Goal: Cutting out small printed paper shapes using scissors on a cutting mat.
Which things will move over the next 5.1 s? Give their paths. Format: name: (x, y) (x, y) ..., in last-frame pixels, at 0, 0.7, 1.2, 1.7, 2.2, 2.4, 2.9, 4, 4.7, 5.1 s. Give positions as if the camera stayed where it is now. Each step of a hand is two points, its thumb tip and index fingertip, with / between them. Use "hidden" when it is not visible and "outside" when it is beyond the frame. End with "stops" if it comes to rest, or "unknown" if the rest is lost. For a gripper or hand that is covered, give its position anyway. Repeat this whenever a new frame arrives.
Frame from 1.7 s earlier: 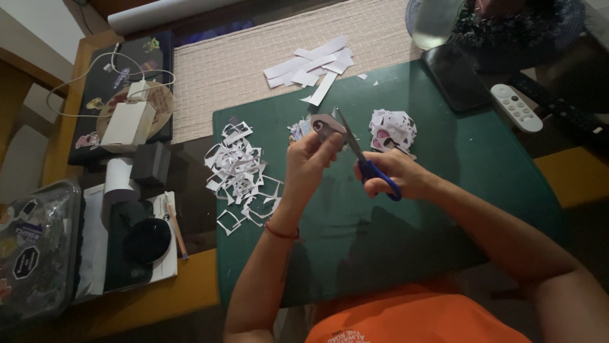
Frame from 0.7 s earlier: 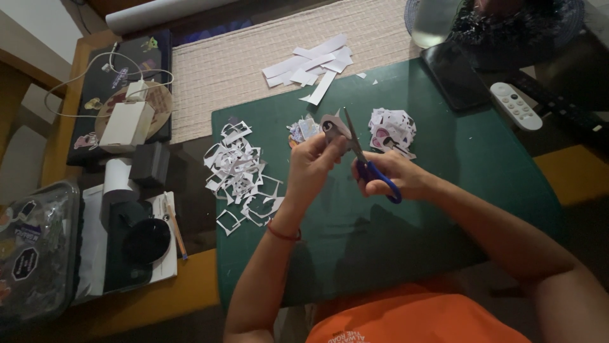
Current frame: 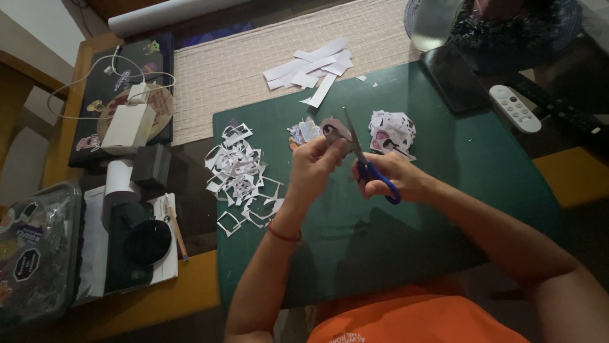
small printed paper piece: (336, 131) (334, 132) (337, 135) (336, 134) (335, 134) (336, 135) (339, 139) (346, 141) stops
left hand: (344, 139)/(343, 154) (326, 132)/(334, 142) (331, 134)/(335, 141) (329, 133)/(335, 141) (328, 132)/(333, 138) (329, 134)/(335, 139) (334, 138)/(339, 143) (343, 136)/(347, 141) (336, 134)/(343, 141) (337, 134)/(342, 139)

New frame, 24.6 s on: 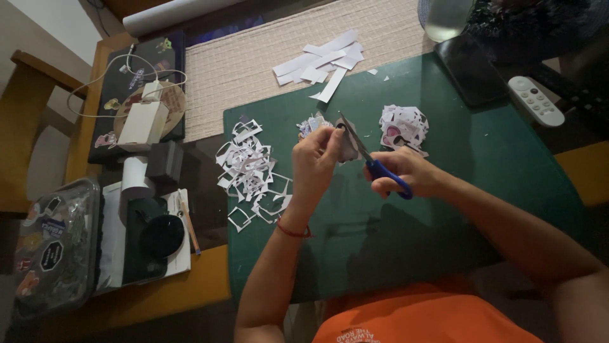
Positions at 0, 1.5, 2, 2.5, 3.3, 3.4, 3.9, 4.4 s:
small printed paper piece: (345, 141) (355, 144) (357, 144) (353, 145) (353, 134) stops
left hand: (339, 129)/(345, 137) (348, 133)/(353, 139) (350, 134)/(355, 141) (349, 134)/(354, 143) (354, 135)/(359, 145) (351, 133)/(358, 140) (349, 133)/(357, 133) (353, 136)/(358, 140)

